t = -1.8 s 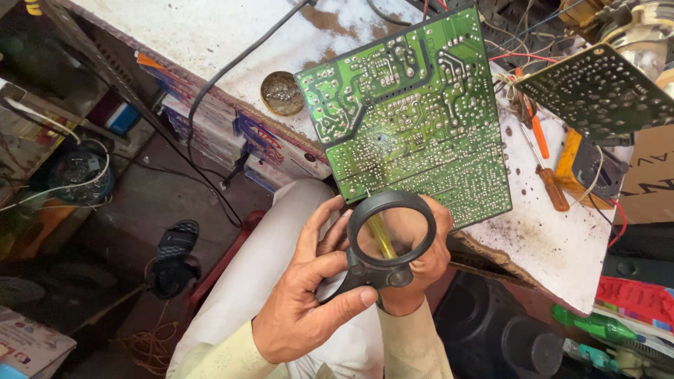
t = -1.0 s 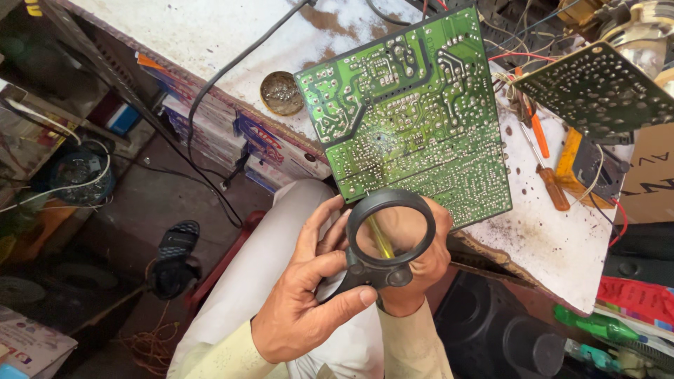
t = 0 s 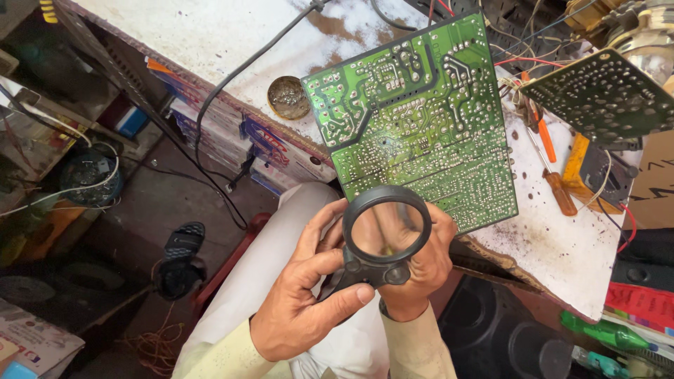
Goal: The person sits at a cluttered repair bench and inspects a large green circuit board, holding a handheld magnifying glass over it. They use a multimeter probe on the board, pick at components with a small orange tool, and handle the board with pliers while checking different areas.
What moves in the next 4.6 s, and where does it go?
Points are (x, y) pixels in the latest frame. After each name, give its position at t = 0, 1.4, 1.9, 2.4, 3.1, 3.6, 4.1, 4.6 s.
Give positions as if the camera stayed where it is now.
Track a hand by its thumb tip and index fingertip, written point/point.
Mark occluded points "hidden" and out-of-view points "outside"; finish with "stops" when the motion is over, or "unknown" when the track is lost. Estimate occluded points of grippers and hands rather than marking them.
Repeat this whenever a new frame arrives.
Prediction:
black handheld magnifying glass: (374, 255) (329, 235) (334, 232) (331, 215) (314, 193) (325, 215) (278, 206) (312, 207)
small yellow screwdriver: (386, 247) (383, 194) (375, 192) (396, 170) (370, 152) (501, 229) outside hidden
left hand: (367, 296)/(373, 263) (314, 304)/(333, 254) (319, 302)/(340, 248) (316, 295)/(336, 233) (293, 302)/(322, 208) (304, 315)/(329, 235) (262, 283)/(295, 220) (285, 291)/(313, 234)
right hand: (367, 217)/(381, 207) (353, 184)/(361, 152) (346, 184)/(359, 147) (355, 158)/(372, 114) (317, 140)/(351, 76) (453, 171)/(487, 164) outside (619, 42)/(643, 13)

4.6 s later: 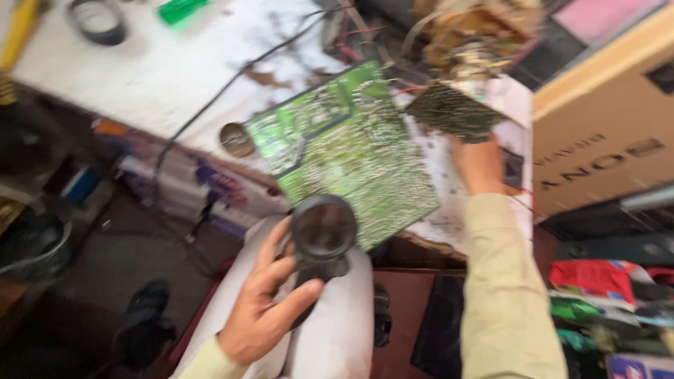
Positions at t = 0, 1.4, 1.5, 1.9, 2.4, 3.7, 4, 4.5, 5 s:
small yellow screwdriver: hidden hidden (370, 264) (373, 254) (362, 267) (358, 241) (351, 234) stops
orange toothbrush: hidden (326, 241) (343, 233) (356, 224) (322, 238) (427, 179) stops
left hand: (314, 292)/(319, 266) (329, 297)/(332, 266) (327, 298)/(330, 264) (323, 296)/(324, 264) stops
right hand: (449, 132)/(457, 116) (344, 265)/(341, 245) (347, 259)/(347, 235) (357, 246)/(361, 245) (336, 259)/(337, 233) (323, 225)/(337, 217) (321, 231)/(334, 207) stops

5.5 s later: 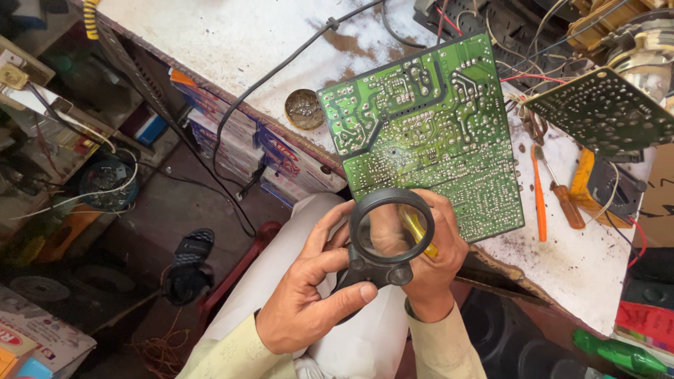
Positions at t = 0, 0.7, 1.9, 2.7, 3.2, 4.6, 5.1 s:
black handheld magnifying glass: (377, 256) (374, 251) (369, 247) (368, 230) (372, 243) (367, 258) (368, 258)
small yellow screwdriver: (417, 232) (427, 217) (589, 234) (577, 262) (413, 269) (453, 290) (584, 254)
orange toothbrush: (539, 197) (539, 197) (539, 197) (567, 202) (377, 216) (437, 217) (581, 203)
left hand: (369, 296)/(380, 259) (367, 292)/(379, 258) (361, 287)/(376, 254) (362, 270)/(374, 235) (365, 283)/(378, 252) (358, 294)/(371, 263) (358, 298)/(371, 264)
right hand: (379, 220)/(402, 201) (375, 200)/(388, 186) (561, 218)/(553, 204) (549, 229)/(558, 224) (397, 247)/(406, 242) (436, 246)/(444, 244) (576, 234)/(583, 232)

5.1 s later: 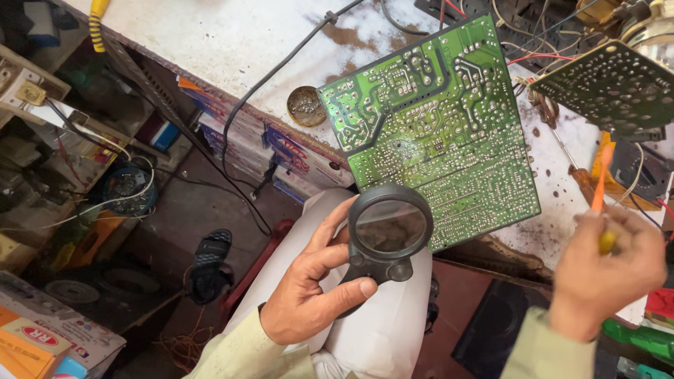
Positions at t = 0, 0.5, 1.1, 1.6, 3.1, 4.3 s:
black handheld magnifying glass: (377, 252) (374, 249) (258, 204) (271, 81) (248, 80) (248, 76)
small yellow screwdriver: (608, 241) (623, 246) (366, 245) (430, 211) (306, 134) (299, 121)
left hand: (368, 291)/(380, 257) (365, 290)/(378, 255) (311, 262)/(288, 212) (316, 132)/(275, 93) (289, 139)/(258, 112) (286, 132)/(261, 109)
right hand: (598, 221)/(606, 218) (645, 253)/(621, 241) (377, 250)/(368, 232) (445, 220)/(446, 204) (317, 156)/(317, 135) (313, 161)/(304, 130)

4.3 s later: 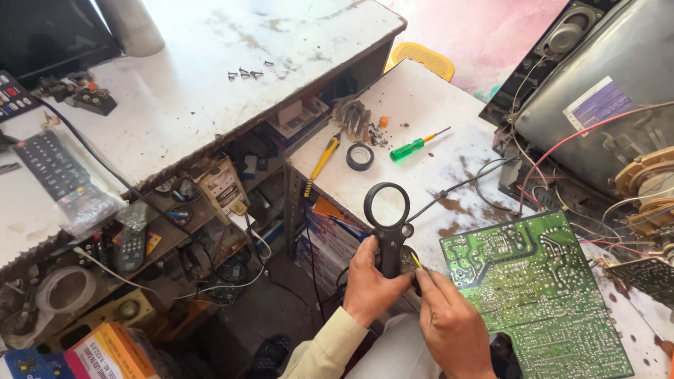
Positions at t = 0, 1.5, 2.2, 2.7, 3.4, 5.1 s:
black handheld magnifying glass: (390, 230) (393, 233) (353, 192) (326, 244) (338, 283) hidden
small yellow screwdriver: (418, 263) (469, 303) (505, 359) (498, 352) (492, 357) (414, 182)
left hand: (410, 269)/(393, 251) (414, 274)/(397, 249) (381, 228)/(362, 212) (369, 264)/(345, 247) (369, 304)/(356, 297) unknown
right hand: (425, 294)/(421, 270) (487, 315)/(473, 302) (502, 370)/(502, 353) (493, 361)/(495, 346) (485, 375)/(492, 357) (316, 185)/(320, 173)

